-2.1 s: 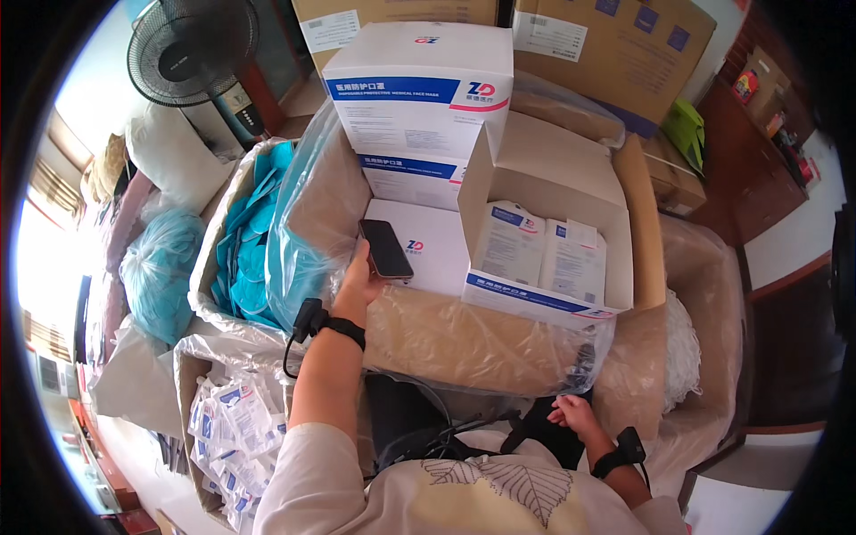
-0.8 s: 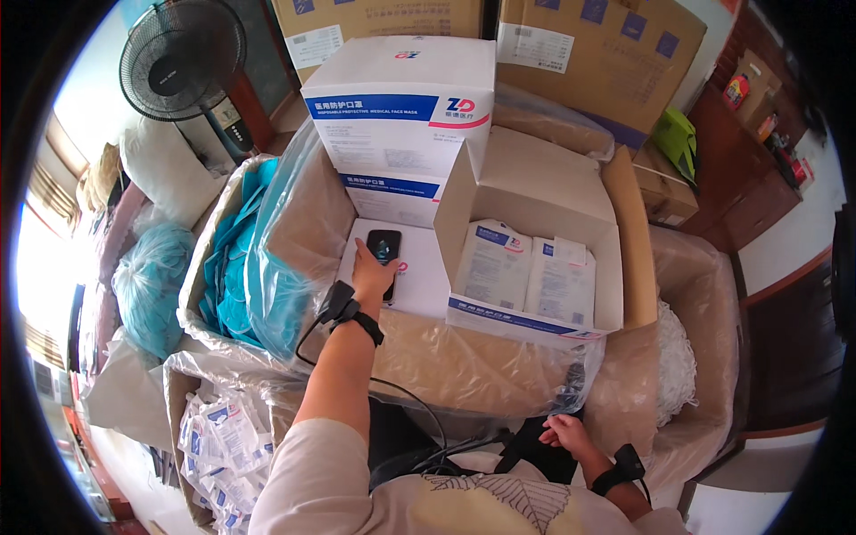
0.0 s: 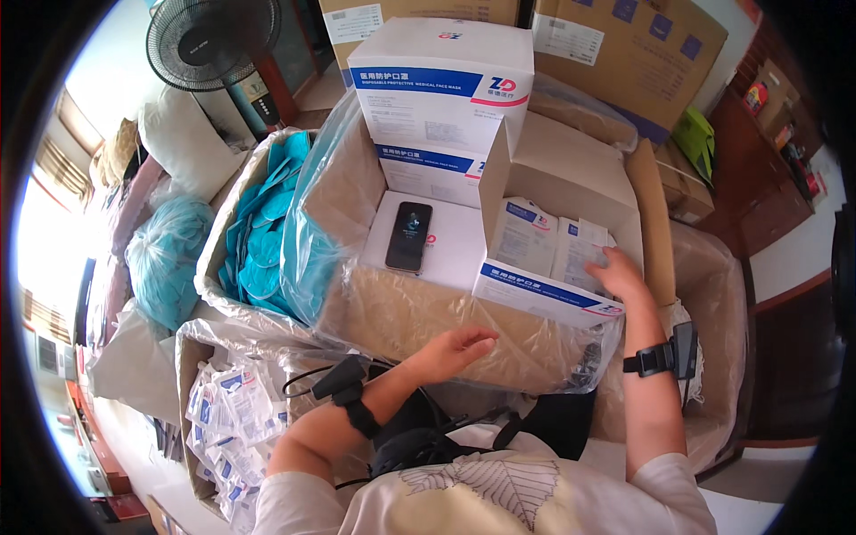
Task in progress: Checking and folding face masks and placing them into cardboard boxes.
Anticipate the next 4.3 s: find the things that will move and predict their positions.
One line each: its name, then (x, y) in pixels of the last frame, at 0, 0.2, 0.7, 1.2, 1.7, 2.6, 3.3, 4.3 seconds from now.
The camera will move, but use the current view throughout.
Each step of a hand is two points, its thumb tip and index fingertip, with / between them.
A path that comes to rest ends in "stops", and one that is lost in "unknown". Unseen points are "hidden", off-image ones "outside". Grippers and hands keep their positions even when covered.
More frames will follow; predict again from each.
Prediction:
bunch of white mask pouches: (583, 254) (583, 254) (579, 252) (577, 253) (573, 249) (574, 255) (573, 240) (536, 236)
left hand: (489, 345)/(494, 338) (488, 367)/(493, 362) (466, 439)/(462, 444) (447, 458)/(445, 466) (426, 465)/(435, 469) (502, 358)/(508, 364) (495, 330)/(510, 336) (458, 343)/(473, 347)
right hand: (587, 267)/(604, 248) (577, 282)/(597, 252) (571, 283)/(584, 245) (572, 282)/(583, 244) (570, 279)/(584, 243) (578, 278)/(597, 269) (601, 224)/(590, 229) (540, 230)/(536, 233)

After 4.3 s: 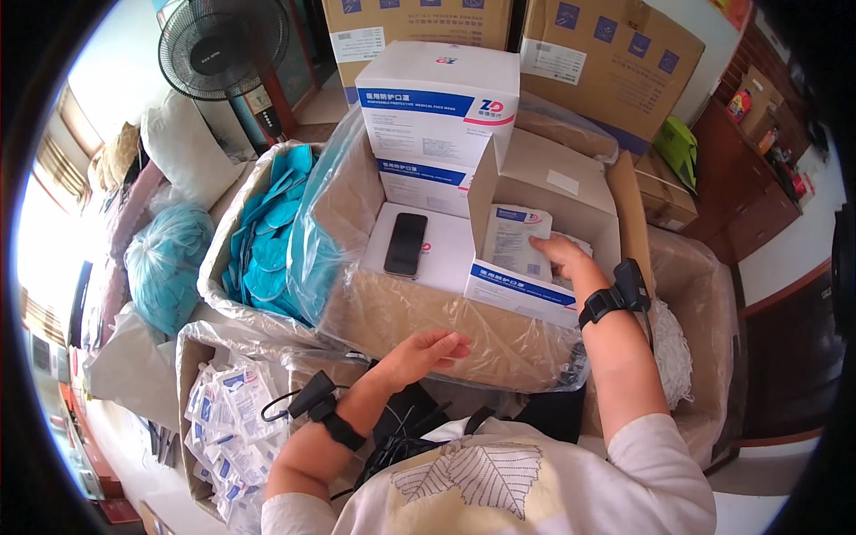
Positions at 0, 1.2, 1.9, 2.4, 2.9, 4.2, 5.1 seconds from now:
bunch of white mask pouches: (524, 242) (554, 253) (535, 321) (471, 415) (473, 402) (445, 392) (229, 374)
bunch of teal face masks: hidden hidden hidden hidden hidden (509, 429) (631, 308)
left hand: (454, 336)/(468, 342) (467, 324)/(478, 332) (516, 293)/(528, 290) (500, 397)/(488, 387) (479, 328)/(479, 343) (440, 348)/(438, 349) (182, 374)/(189, 375)
right hand: (528, 238)/(525, 240) (551, 233)/(551, 243) (565, 342)/(566, 302) (512, 396)/(520, 388) (519, 391)/(527, 386) (503, 373)/(497, 362) (642, 328)/(630, 320)

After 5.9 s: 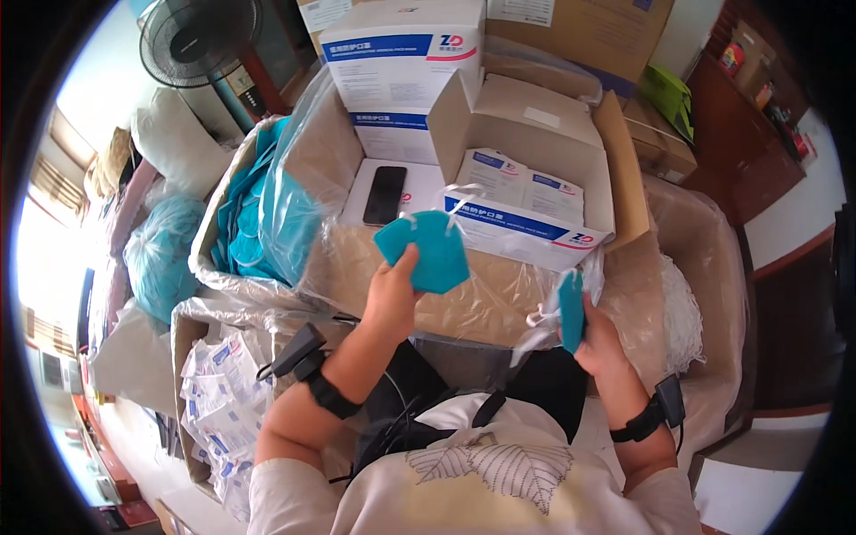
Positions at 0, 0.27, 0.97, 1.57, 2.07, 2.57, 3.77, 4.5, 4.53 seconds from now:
bunch of teal face masks: (425, 251) (446, 294) (472, 322) (469, 346) (432, 358) (363, 291) (403, 399) (360, 417) (361, 419)
left hand: (414, 244)/(422, 242) (433, 286)/(443, 279) (464, 329)/(474, 308) (495, 296)/(499, 261) (488, 274)/(482, 282) (419, 215)/(416, 211) (486, 340)/(467, 358) (452, 384)/(435, 389) (450, 386)/(433, 389)
right hand: (584, 294)/(561, 296) (563, 315)/(544, 313) (537, 292)/(549, 259) (483, 330)/(497, 317) (468, 342)/(453, 328) (498, 345)/(483, 354) (494, 344)/(491, 351) (545, 389)/(545, 396) (547, 389)/(548, 396)

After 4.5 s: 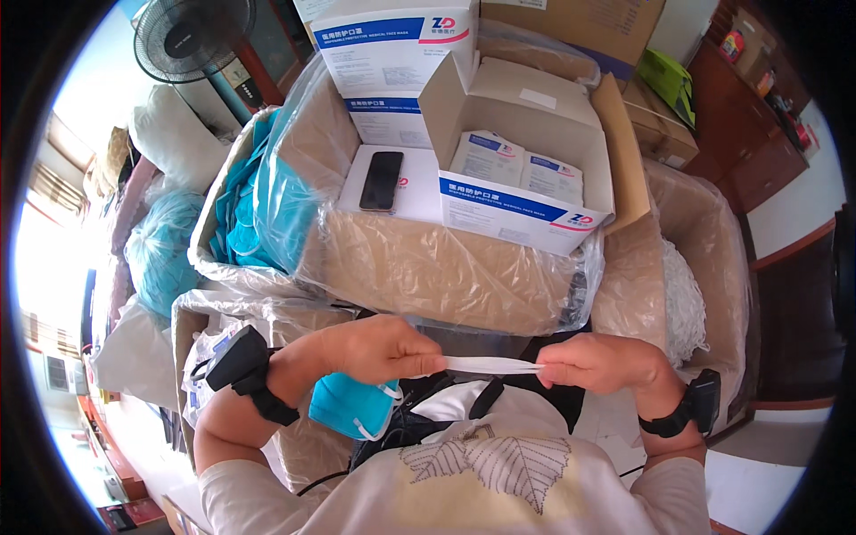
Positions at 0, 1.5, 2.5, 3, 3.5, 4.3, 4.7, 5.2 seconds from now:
bunch of teal face masks: (353, 405) (393, 382) (363, 422) (371, 350) (446, 320) (479, 325) (458, 333) (261, 228)
white elastic mask straps: hidden hidden hidden hidden hidden (514, 277) (519, 264) (534, 375)
left hand: (443, 370)/(427, 374) (457, 321)/(446, 316) (436, 398)/(436, 384) (374, 249)/(393, 249) (417, 235)/(412, 211) (475, 286)/(467, 266) (470, 286)/(454, 288) (250, 200)/(261, 209)
right hand: (544, 373)/(546, 381) (465, 330)/(460, 333) (555, 413)/(562, 421) (507, 351)/(502, 355) (462, 322)/(445, 314) (500, 274)/(482, 276) (504, 273)/(492, 281) (550, 358)/(549, 362)

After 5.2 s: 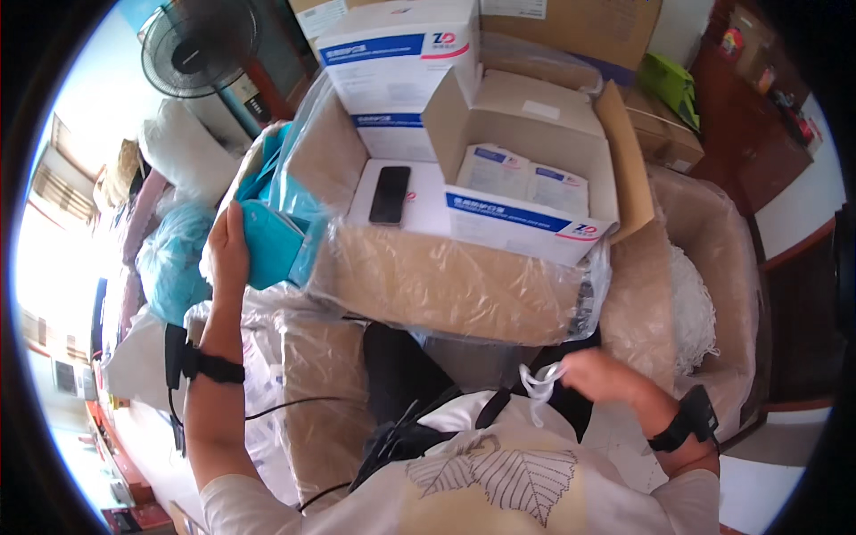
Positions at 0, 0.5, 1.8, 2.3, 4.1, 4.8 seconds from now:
bunch of teal face masks: (269, 245) (366, 313) (426, 340) (422, 328) hidden hidden
white elastic mask straps: (539, 384) (437, 339) (465, 365) (435, 329) hidden hidden
bunch of white mask pouches: (558, 190) (558, 190) (558, 190) (558, 190) (558, 190) (562, 227)
left hand: (257, 218)/(269, 227) (394, 266)/(431, 260) (450, 272)/(433, 281) (433, 263)/(426, 270) (455, 211)/(455, 186) (488, 258)/(485, 251)
right hand: (554, 367)/(554, 371) (438, 327)/(431, 273) (445, 318)/(453, 326) (443, 309)/(438, 320) (550, 175)/(545, 181) (556, 213)/(571, 212)

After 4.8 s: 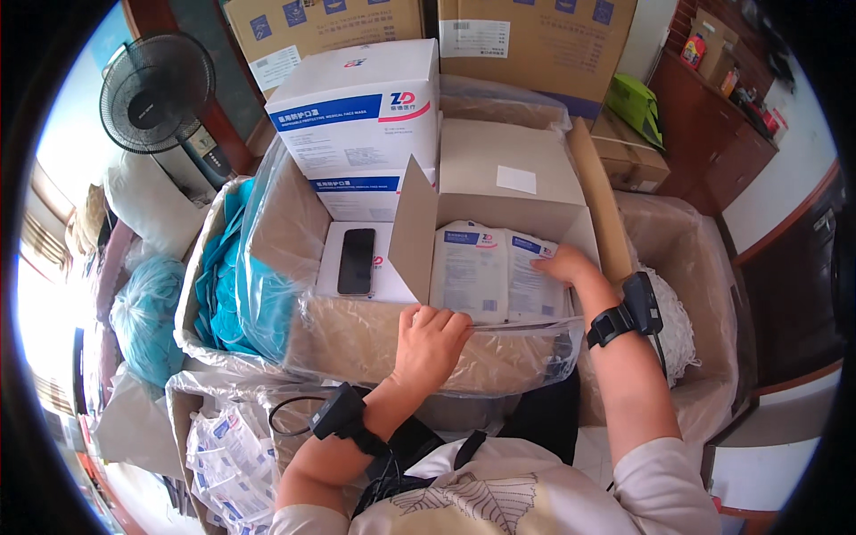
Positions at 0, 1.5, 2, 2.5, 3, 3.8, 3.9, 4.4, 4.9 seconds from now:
bunch of white mask pouches: (538, 278) (539, 258) (562, 246) (483, 376) (440, 436) (405, 398) (413, 406) (410, 400) (240, 440)
bunch of teal face masks: hidden hidden hidden hidden hidden (428, 381) (445, 391) (420, 340) (629, 233)
left hand: (468, 333)/(464, 328) (474, 368)/(485, 352) (470, 294)/(470, 262) (488, 367)/(488, 341) (472, 396)/(463, 391) (401, 333)/(396, 333) (424, 346)/(417, 345) (348, 325)/(353, 323) (195, 420)/(178, 425)
right hand: (531, 266)/(546, 261) (556, 231)/(553, 224) (621, 219)/(610, 192) (530, 345)/(525, 309) (484, 400)/(498, 390) (479, 424)/(484, 391) (452, 405)/(463, 373) (469, 326)/(464, 321) (655, 281)/(639, 254)

